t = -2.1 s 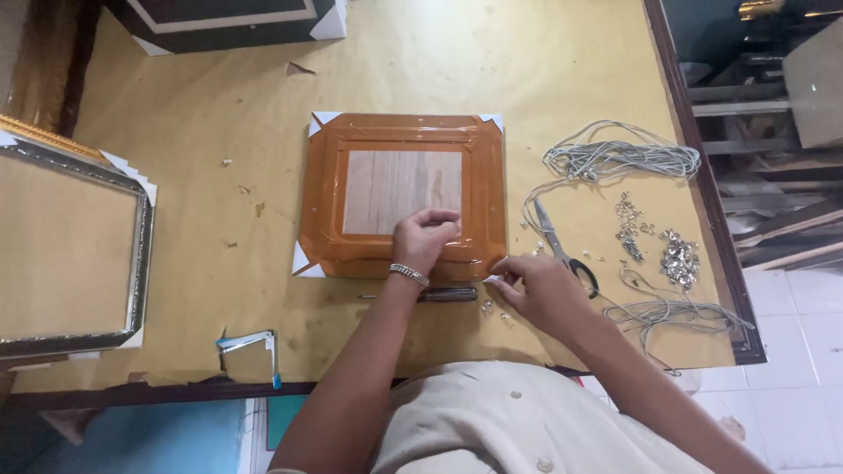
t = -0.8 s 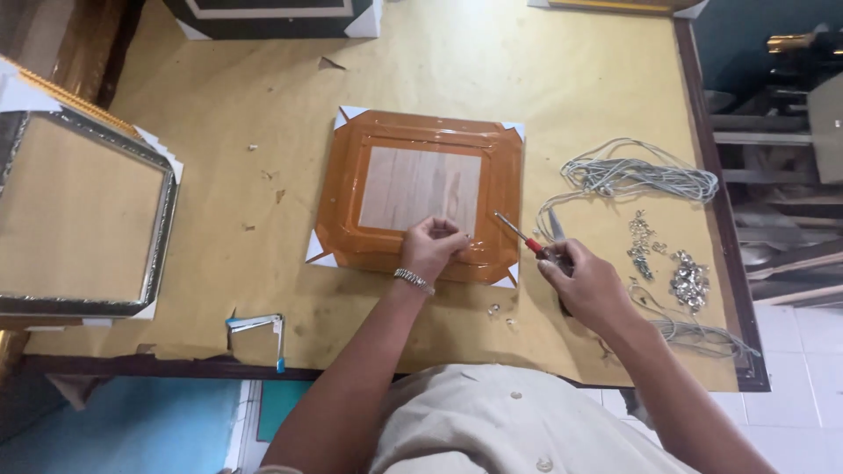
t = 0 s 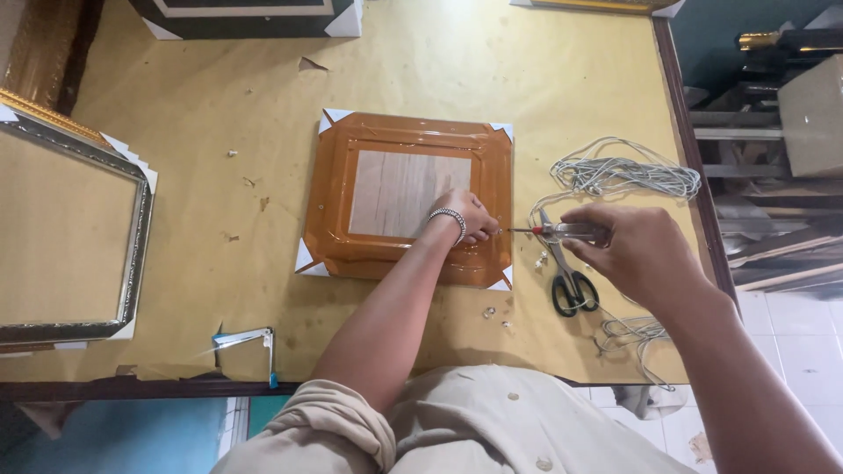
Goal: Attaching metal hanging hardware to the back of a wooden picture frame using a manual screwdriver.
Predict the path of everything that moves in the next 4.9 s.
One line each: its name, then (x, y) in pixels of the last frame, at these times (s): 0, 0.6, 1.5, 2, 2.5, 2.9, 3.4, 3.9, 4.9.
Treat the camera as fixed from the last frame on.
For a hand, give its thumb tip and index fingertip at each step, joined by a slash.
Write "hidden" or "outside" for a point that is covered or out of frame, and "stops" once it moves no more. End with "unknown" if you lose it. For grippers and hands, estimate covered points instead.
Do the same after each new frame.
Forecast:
screwdriver with clear handle and red collar: (548, 230) (540, 227) (541, 226) (537, 225) (538, 223) (537, 221) (533, 216) (531, 220) (563, 229)
left hand: (495, 231)/(486, 223) (494, 225)/(500, 227) (493, 222)/(498, 226) (496, 219)/(502, 227) (489, 221)/(507, 223) (494, 220)/(504, 224) (496, 220)/(503, 225) stops
right hand: (568, 250)/(567, 224) (564, 244)/(560, 220) (562, 238)/(561, 215) (558, 236)/(554, 213) (561, 230)/(549, 214) (554, 228)/(541, 215) (545, 218)/(533, 212) (553, 221)/(538, 208) (585, 247)/(583, 224)

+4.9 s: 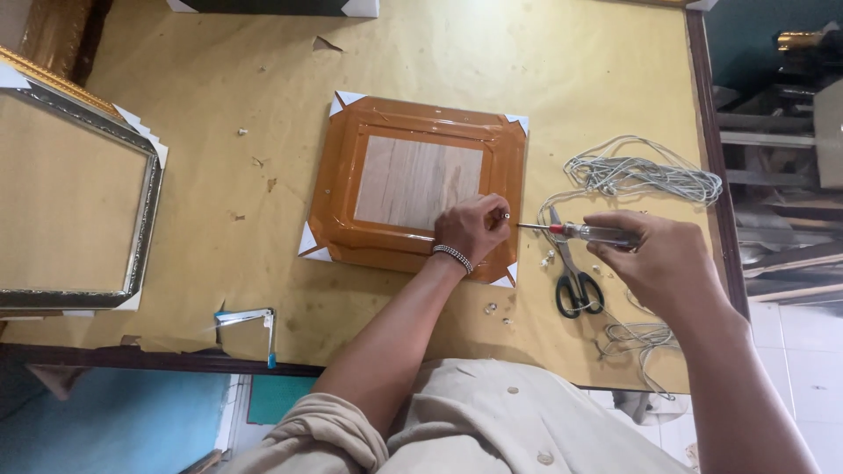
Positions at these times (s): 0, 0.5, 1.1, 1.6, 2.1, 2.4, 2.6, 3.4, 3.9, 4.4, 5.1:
screwdriver with clear handle and red collar: (568, 230) (555, 219) (549, 218) (545, 216) (536, 212) (531, 209) (532, 204) (532, 209) stops
right hand: (589, 250)/(589, 226) (578, 234)/(569, 210) (574, 234)/(564, 208) (572, 229)/(561, 206) (559, 210)/(538, 210) (549, 203)/(535, 212) (546, 202)/(537, 210) (565, 201)/(542, 206) (548, 198)/(549, 196) (545, 198)/(559, 204) (540, 195)/(561, 204)

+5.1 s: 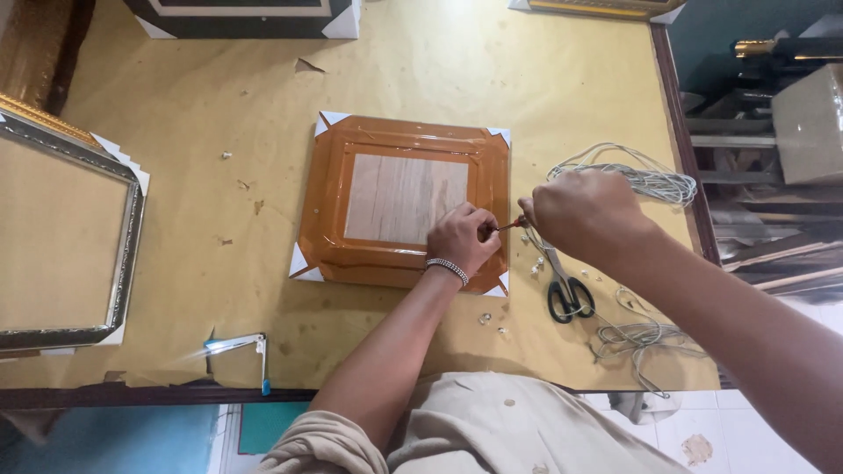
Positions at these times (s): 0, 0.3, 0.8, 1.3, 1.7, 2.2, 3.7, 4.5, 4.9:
right hand: (529, 203)/(549, 210) (559, 211)/(531, 214) (549, 217)/(536, 191) (541, 215)/(557, 217) (538, 213)/(535, 214) (544, 208)/(521, 215) (546, 211)/(516, 214) (536, 200)/(541, 194) (537, 205)/(528, 197)

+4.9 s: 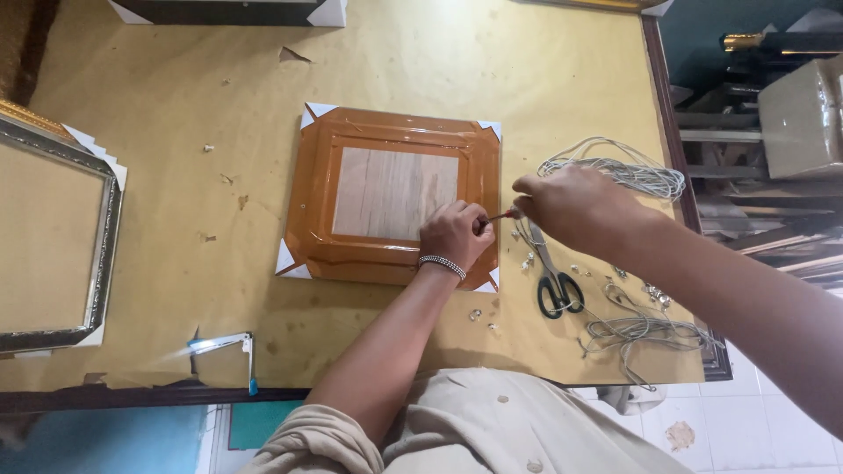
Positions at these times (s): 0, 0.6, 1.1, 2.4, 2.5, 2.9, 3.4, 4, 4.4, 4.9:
right hand: (530, 201)/(521, 193) (535, 200)/(516, 201) (538, 200)/(519, 201) (559, 202)/(530, 197) (549, 193)/(533, 186) (550, 202)/(519, 208) (553, 195)/(525, 198) (535, 195)/(514, 189) (553, 207)/(520, 201) (558, 213)/(518, 205)

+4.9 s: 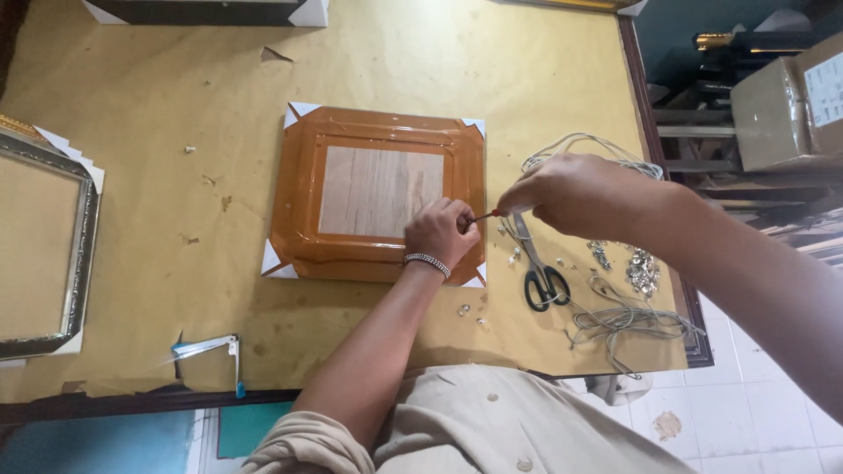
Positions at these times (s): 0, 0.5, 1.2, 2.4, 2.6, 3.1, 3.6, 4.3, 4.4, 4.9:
right hand: (541, 207)/(501, 200) (525, 198)/(497, 204) (517, 199)/(512, 193) (550, 207)/(517, 185) (532, 198)/(507, 194) (529, 207)/(499, 213) (550, 206)/(509, 211) (522, 193)/(505, 183) (521, 178)/(515, 178) (520, 189)/(517, 190)

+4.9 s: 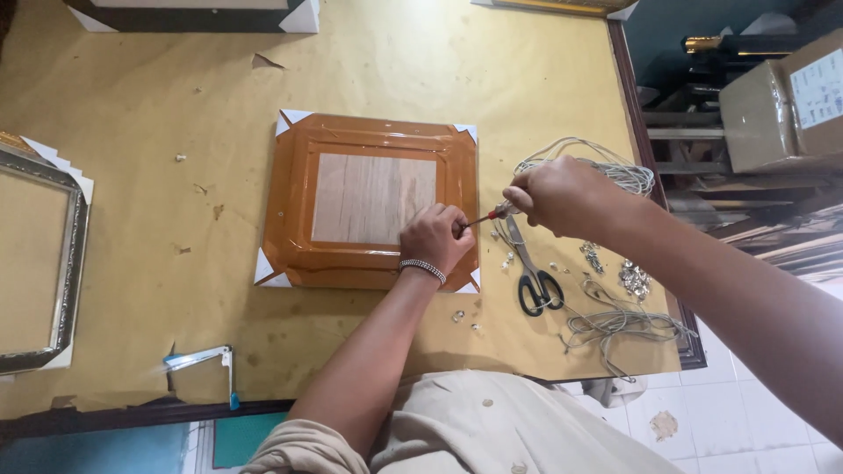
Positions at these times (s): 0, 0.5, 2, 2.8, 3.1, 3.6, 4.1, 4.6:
right hand: (512, 194)/(510, 195) (519, 204)/(502, 191) (530, 207)/(495, 215) (526, 192)/(497, 214) (530, 196)/(500, 219) (536, 196)/(501, 217) (513, 210)/(500, 194) (515, 187)/(515, 185)

